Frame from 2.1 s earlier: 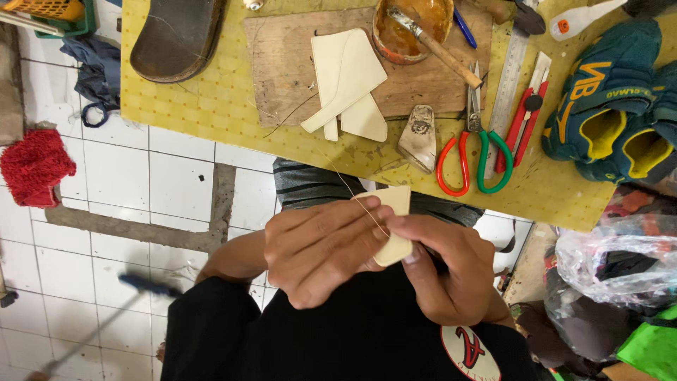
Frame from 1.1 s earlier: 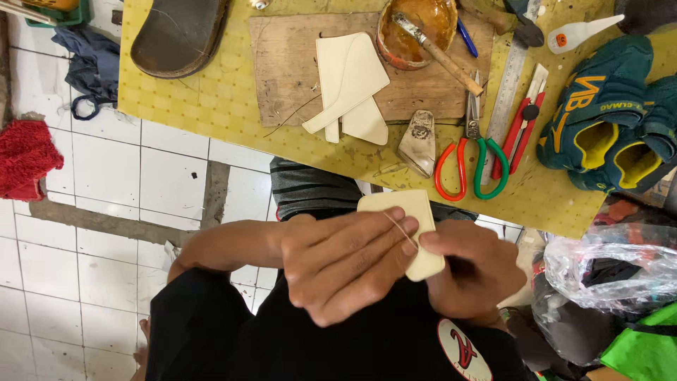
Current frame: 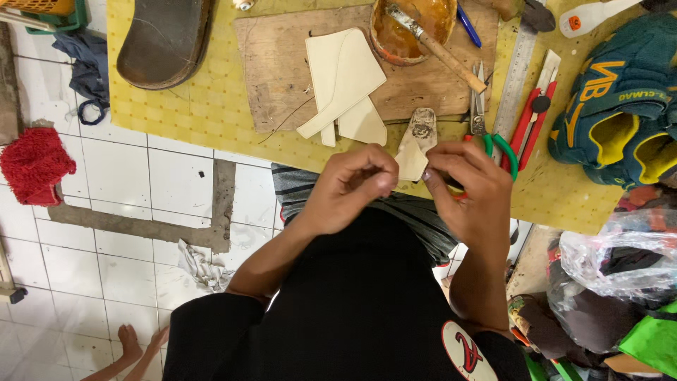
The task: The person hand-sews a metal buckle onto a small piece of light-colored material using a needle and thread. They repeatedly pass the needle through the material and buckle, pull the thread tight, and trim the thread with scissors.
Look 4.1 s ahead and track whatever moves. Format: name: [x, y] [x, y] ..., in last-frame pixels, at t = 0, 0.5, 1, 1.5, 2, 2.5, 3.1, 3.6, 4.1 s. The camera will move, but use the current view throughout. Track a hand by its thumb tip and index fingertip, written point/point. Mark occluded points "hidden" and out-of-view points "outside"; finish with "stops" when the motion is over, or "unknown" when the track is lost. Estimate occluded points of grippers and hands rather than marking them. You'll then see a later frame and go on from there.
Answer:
cream leather piece with metal buckle: [410, 162] [405, 158] [383, 146] [377, 139] [374, 143] [371, 146] [354, 155] [358, 159] [379, 191]
left hand: [392, 179]/[395, 181] [392, 159]/[404, 153] [394, 172]/[382, 146] [359, 135]/[357, 135] [360, 134]/[356, 137] [353, 136]/[350, 143] [341, 143]/[338, 152] [337, 152]/[329, 163] [359, 182]/[350, 189]
right hand: [425, 167]/[425, 169] [418, 154]/[413, 159] [398, 139]/[385, 142] [424, 149]/[417, 154] [410, 137]/[405, 140] [374, 205]/[362, 162] [362, 179]/[358, 151] [456, 171]/[463, 148] [425, 194]/[443, 170]

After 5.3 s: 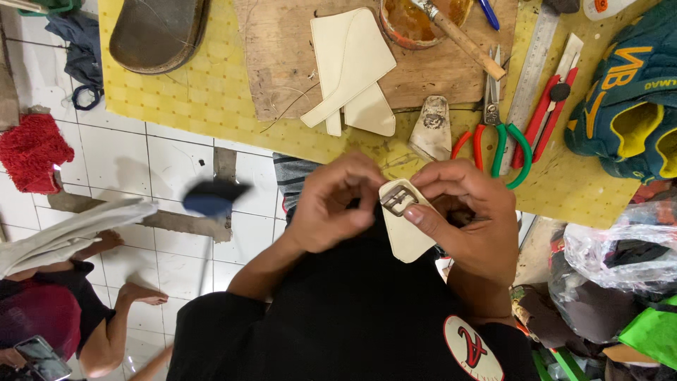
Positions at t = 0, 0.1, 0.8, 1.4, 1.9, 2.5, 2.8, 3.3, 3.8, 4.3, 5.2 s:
cream leather piece with metal buckle: [406, 220] [405, 221] [388, 190] [403, 217] [401, 216] [401, 217] [398, 219] [392, 224] [393, 221] [405, 203] [395, 206]
left hand: [373, 214]/[381, 185] [390, 211]/[394, 192] [379, 192]/[367, 206] [364, 203]/[357, 213] [329, 172]/[349, 183] [364, 196]/[362, 200] [372, 200]/[377, 190] [369, 218]/[372, 205] [373, 215]/[372, 207] [382, 197]/[384, 192] [387, 200]/[384, 189]
right hand: [404, 209]/[415, 182] [401, 208]/[412, 185] [404, 207]/[401, 210] [408, 216]/[417, 216] [409, 214]/[416, 215] [405, 213]/[412, 217] [407, 217]/[412, 218] [402, 226]/[407, 222] [402, 220]/[408, 219] [412, 201]/[419, 202] [404, 201]/[408, 183]

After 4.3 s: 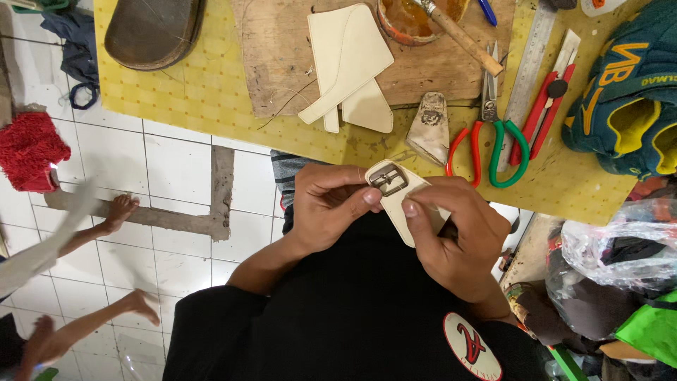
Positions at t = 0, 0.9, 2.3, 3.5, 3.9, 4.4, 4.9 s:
thin light sewing thread: [360, 175] [358, 176] [350, 195] [355, 203] [354, 204] stops
left hand: [379, 193]/[381, 188] [384, 196]/[381, 186] [380, 198]/[374, 198] [383, 206]/[373, 205] stops
right hand: [409, 197]/[416, 199] [401, 198]/[406, 180] [405, 217]/[398, 206] stops

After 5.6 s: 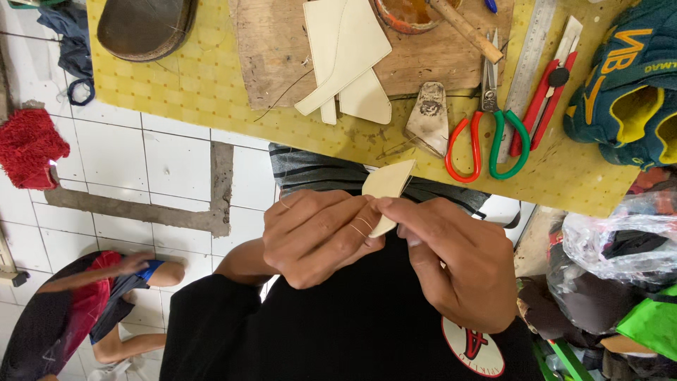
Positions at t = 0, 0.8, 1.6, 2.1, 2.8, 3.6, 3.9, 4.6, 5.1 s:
cream leather piece with metal buckle: [386, 190] [394, 190] [398, 175] [392, 170] [398, 163] [388, 122] [416, 134] [383, 150] [385, 185]
thin light sewing thread: [362, 225] [372, 234] [368, 191] [379, 174] [347, 170] [399, 184] [337, 176] [410, 177] [416, 180]
left hand: [385, 233]/[375, 213] [392, 234]/[390, 210] [376, 202]/[377, 204] [383, 181]/[386, 183] [386, 218]/[369, 182] [373, 183]/[334, 204] [356, 171]/[321, 199] [314, 130]/[343, 150] [381, 176]/[383, 172]
right hand: [425, 226]/[384, 202] [415, 219]/[407, 212] [418, 188]/[415, 195] [412, 185]/[412, 189] [394, 187]/[385, 193] [412, 198]/[410, 196] [427, 188]/[421, 186] [443, 186]/[436, 185] [445, 182]/[439, 185]

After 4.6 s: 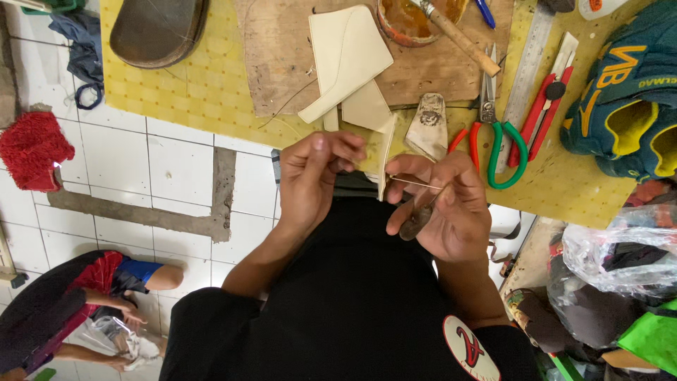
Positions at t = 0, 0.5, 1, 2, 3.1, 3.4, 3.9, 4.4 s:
cream leather piece with metal buckle: [386, 157] [388, 190] [387, 188] [353, 154] [387, 229] [392, 227] [380, 219] [388, 237]
thin light sewing thread: [413, 183] [419, 187] [364, 174] [330, 171] [334, 179] [335, 181] [317, 175] [412, 212]
left hand: [320, 136]/[347, 156] [384, 181]/[386, 178] [392, 207]/[385, 182] [352, 166]/[332, 189] [360, 227]/[330, 220] [254, 143]/[275, 183] [372, 207]/[368, 210] [385, 218]/[373, 225]
right hand: [445, 192]/[438, 192] [447, 188]/[441, 191] [420, 186]/[415, 191] [364, 209]/[359, 170] [384, 217]/[415, 177] [393, 212]/[409, 178] [388, 217]/[397, 183] [422, 199]/[419, 210]

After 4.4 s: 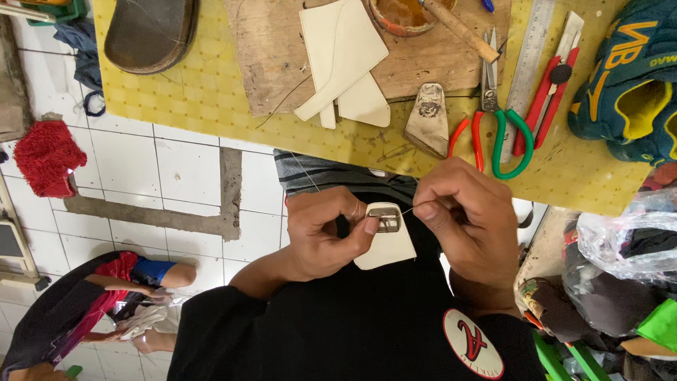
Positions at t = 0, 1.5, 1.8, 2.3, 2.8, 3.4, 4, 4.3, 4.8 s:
cream leather piece with metal buckle: [385, 235] [375, 250] [376, 247] [385, 215] stops
thin light sewing thread: [407, 210] [335, 174] [337, 174] [347, 188] [347, 192] [345, 190] [350, 189] stops
left hand: [381, 216]/[370, 223] [372, 236]/[369, 228] [375, 232]/[373, 223] [382, 213]/[374, 189] [380, 205]/[376, 187] [371, 201]/[371, 186] stops
right hand: [416, 196]/[414, 207] [401, 221]/[406, 224] [400, 214]/[405, 221] [413, 184]/[416, 188] [400, 187]/[413, 184] [398, 193]/[411, 185] [398, 187]/[402, 183] [401, 189]/[404, 185] [403, 187]/[399, 184]

